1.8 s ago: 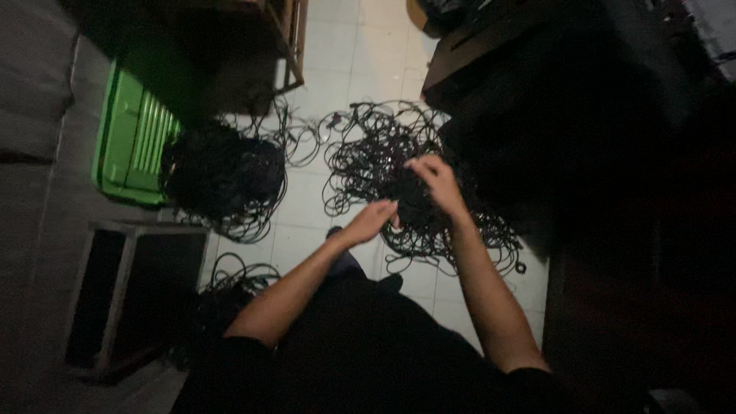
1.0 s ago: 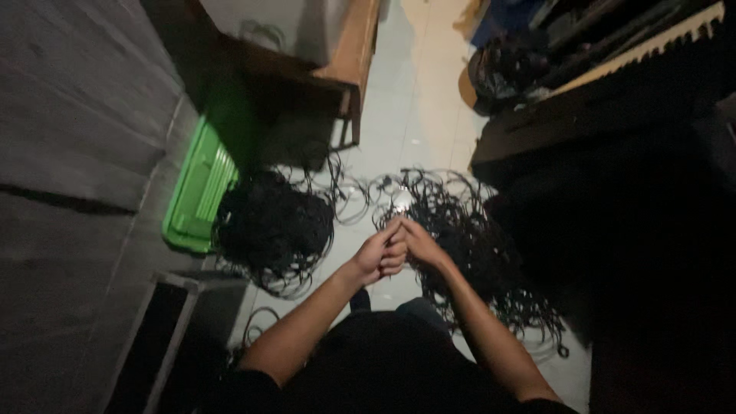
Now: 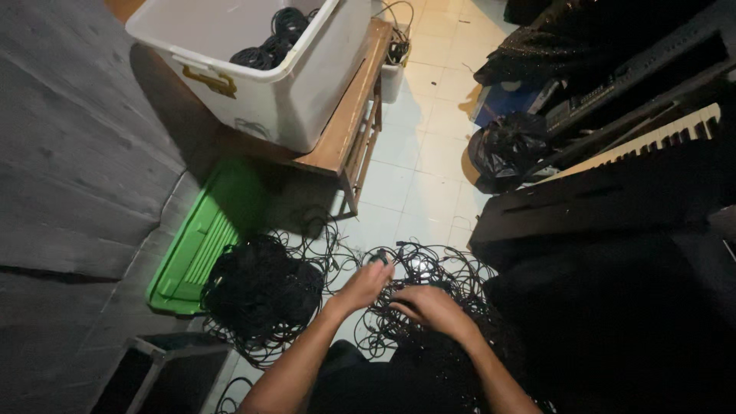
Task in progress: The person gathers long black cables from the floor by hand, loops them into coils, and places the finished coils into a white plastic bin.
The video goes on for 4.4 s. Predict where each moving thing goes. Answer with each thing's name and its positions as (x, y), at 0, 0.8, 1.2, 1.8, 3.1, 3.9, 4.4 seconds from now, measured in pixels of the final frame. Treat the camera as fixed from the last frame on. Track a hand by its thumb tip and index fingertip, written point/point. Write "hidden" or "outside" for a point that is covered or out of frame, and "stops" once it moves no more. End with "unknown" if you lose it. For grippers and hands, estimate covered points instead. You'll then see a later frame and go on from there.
black cable coil: (378, 263) (353, 244) (313, 192) (367, 257) (335, 212) (332, 214) (311, 190)
left hand: (385, 273)/(390, 273) (351, 213)/(354, 228) (319, 182)/(325, 190) (376, 241)/(364, 264) (350, 222)/(354, 220) (325, 185)/(329, 203) (323, 182)/(327, 187)
right hand: (394, 309)/(394, 302) (378, 254)/(374, 253) (347, 274)/(349, 264) (390, 237)/(389, 235) (378, 238)/(377, 230) (368, 244)/(365, 248) (355, 265)/(355, 253)

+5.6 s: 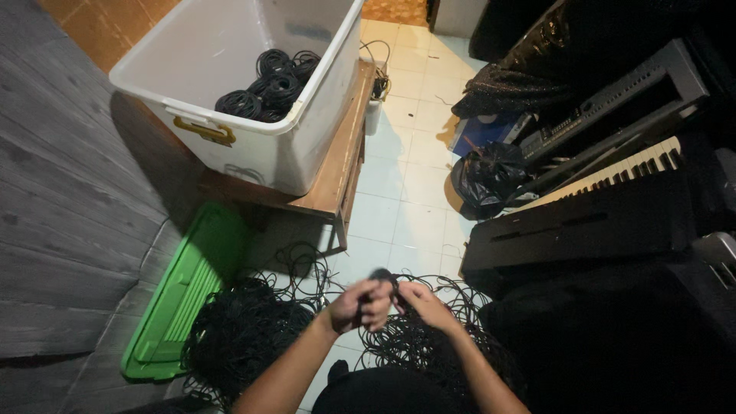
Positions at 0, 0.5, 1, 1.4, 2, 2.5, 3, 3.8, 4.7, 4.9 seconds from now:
black cable coil: (375, 292) (314, 244) (354, 257) (385, 308) (374, 292) (319, 240) (343, 251) (382, 300) (328, 236) (338, 248)
left hand: (379, 282)/(369, 299) (288, 215)/(303, 229) (372, 258)/(367, 271) (400, 290)/(385, 317) (380, 282)/(374, 299) (323, 222)/(327, 239) (368, 252)/(353, 267) (391, 301)/(389, 308) (348, 229)/(344, 237) (370, 247)/(356, 252)
right hand: (399, 290)/(397, 304) (383, 315)/(383, 317) (398, 305)/(395, 299) (409, 301)/(406, 297) (395, 293)/(397, 307) (385, 326)/(382, 325) (397, 320)/(395, 316) (404, 286)/(397, 293) (392, 314)/(393, 307) (393, 312)/(396, 308)

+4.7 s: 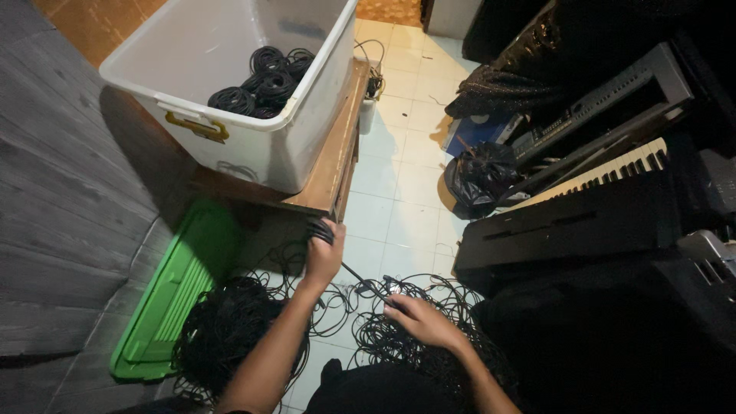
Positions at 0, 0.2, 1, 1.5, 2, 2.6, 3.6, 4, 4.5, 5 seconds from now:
black cable coil: (322, 233) (333, 245) (381, 298) (335, 261) (287, 237) (334, 266) (343, 276) (304, 251) (311, 241) (376, 303)
left hand: (342, 226)/(338, 234) (364, 244)/(350, 249) (387, 307)/(383, 311) (328, 235)/(334, 250) (295, 226)/(299, 231) (363, 272)/(340, 288) (332, 266)/(330, 278) (290, 234)/(294, 244) (330, 228)/(333, 239) (394, 305)/(385, 308)
right hand: (387, 311)/(387, 304) (387, 308)/(390, 305) (406, 285)/(404, 298) (398, 300)/(396, 310) (398, 343)/(395, 328) (431, 313)/(427, 302) (405, 293)/(405, 302) (393, 329)/(387, 328) (395, 334)/(391, 317) (409, 268)/(420, 274)

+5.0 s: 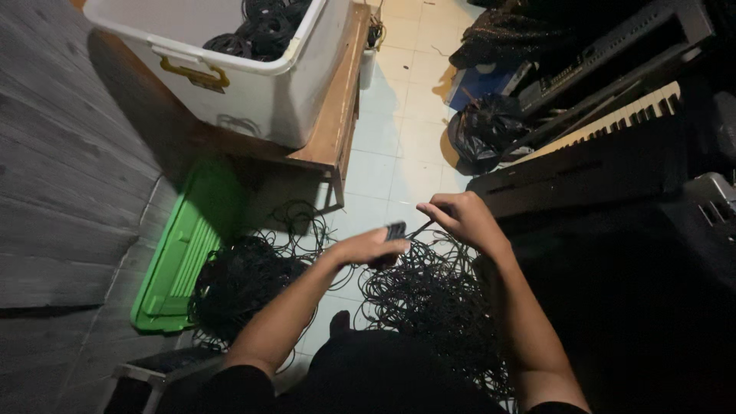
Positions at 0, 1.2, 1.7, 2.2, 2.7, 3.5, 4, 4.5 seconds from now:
black cable coil: (389, 244) (327, 175) (333, 164) (378, 211) (382, 216) (296, 159) (339, 177) (390, 246)
left hand: (407, 245)/(397, 250) (330, 154)/(334, 160) (365, 168)/(353, 173) (399, 227)/(382, 232) (387, 214)/(381, 222) (309, 142)/(309, 150) (375, 186)/(348, 204) (399, 261)/(397, 262)
right hand: (422, 209)/(433, 215) (395, 248)/(395, 254) (410, 234)/(406, 228) (423, 213)/(420, 208) (408, 209)/(407, 221) (401, 247)/(398, 246) (411, 230)/(409, 230) (431, 209)/(428, 213)

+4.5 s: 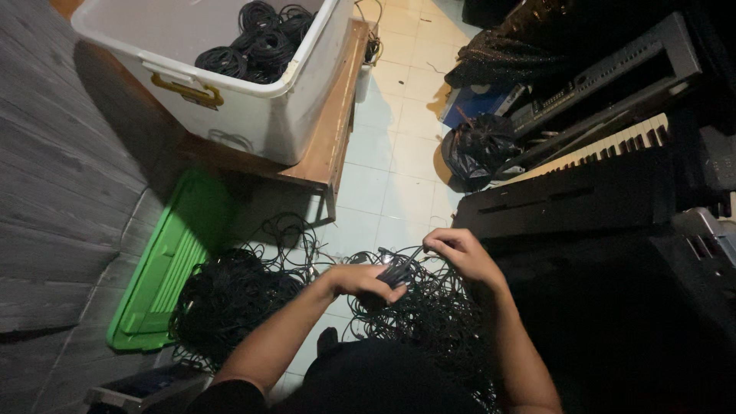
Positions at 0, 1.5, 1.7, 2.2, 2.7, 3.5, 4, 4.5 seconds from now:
black cable coil: (385, 282) (350, 218) (376, 245) (392, 273) (378, 246) (333, 204) (387, 259) (393, 281)
left hand: (394, 299)/(392, 298) (385, 231)/(357, 241) (402, 258)/(375, 272) (395, 290)/(398, 290) (384, 247)/(382, 255) (367, 210)/(356, 211) (407, 259)/(392, 277) (401, 289)/(397, 298)
right hand: (428, 245)/(424, 248) (418, 281)/(414, 278) (431, 261)/(426, 255) (413, 252)/(410, 255) (403, 251)/(393, 254) (406, 283)/(400, 271) (423, 264)/(418, 261) (420, 250)/(420, 256)

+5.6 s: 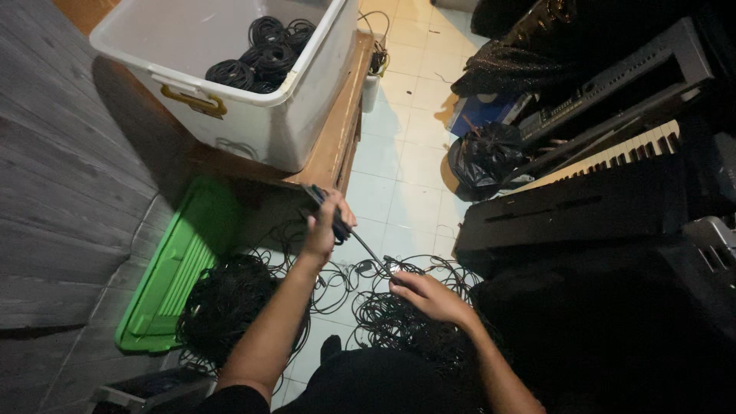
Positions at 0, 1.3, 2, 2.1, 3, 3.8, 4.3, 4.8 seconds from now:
black cable coil: (328, 214) (388, 292) (358, 233) (351, 229) (335, 216) (386, 293) (388, 285) (360, 237)
left hand: (335, 196)/(340, 204) (397, 301)/(391, 307) (343, 223)/(355, 234) (337, 212)/(349, 222) (366, 219)/(358, 231) (406, 308)/(397, 308) (392, 299)/(388, 304) (359, 237)/(362, 241)
right hand: (395, 292)/(390, 285) (417, 262)/(427, 256) (405, 261)/(404, 275) (400, 264)/(400, 274) (398, 292)/(393, 280) (414, 294)/(424, 278) (419, 254)/(411, 268) (403, 269)/(401, 286)

